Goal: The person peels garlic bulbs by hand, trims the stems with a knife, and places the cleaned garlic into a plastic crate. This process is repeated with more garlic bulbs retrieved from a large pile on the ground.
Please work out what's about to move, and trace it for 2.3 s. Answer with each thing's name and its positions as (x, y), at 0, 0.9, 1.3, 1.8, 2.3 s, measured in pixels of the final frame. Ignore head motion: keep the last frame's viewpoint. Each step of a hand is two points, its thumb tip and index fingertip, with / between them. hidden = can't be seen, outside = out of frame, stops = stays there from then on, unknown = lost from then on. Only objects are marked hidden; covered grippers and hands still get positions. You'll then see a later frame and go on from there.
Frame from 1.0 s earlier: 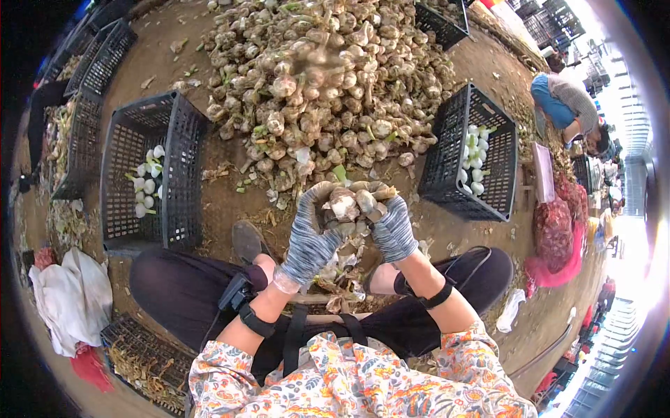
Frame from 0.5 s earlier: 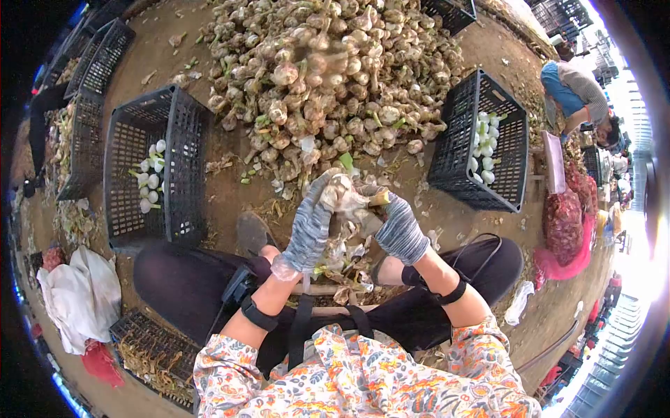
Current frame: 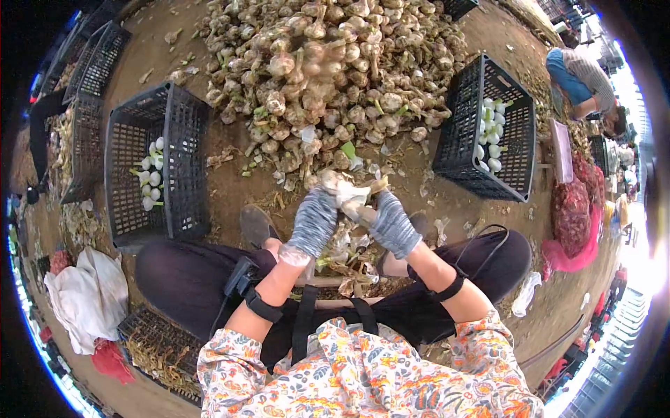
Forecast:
garlic bulb with stem: (342, 191) (352, 196) (356, 205) (348, 203) (346, 182)
left hand: (338, 194)/(336, 177) (359, 191)/(349, 173) (346, 187)/(361, 188) (350, 190)/(351, 176) (331, 180)/(336, 171)
right hand: (351, 208)/(357, 197) (379, 203)/(374, 192) (392, 201)/(377, 189) (360, 216)/(356, 193) (369, 216)/(370, 199)

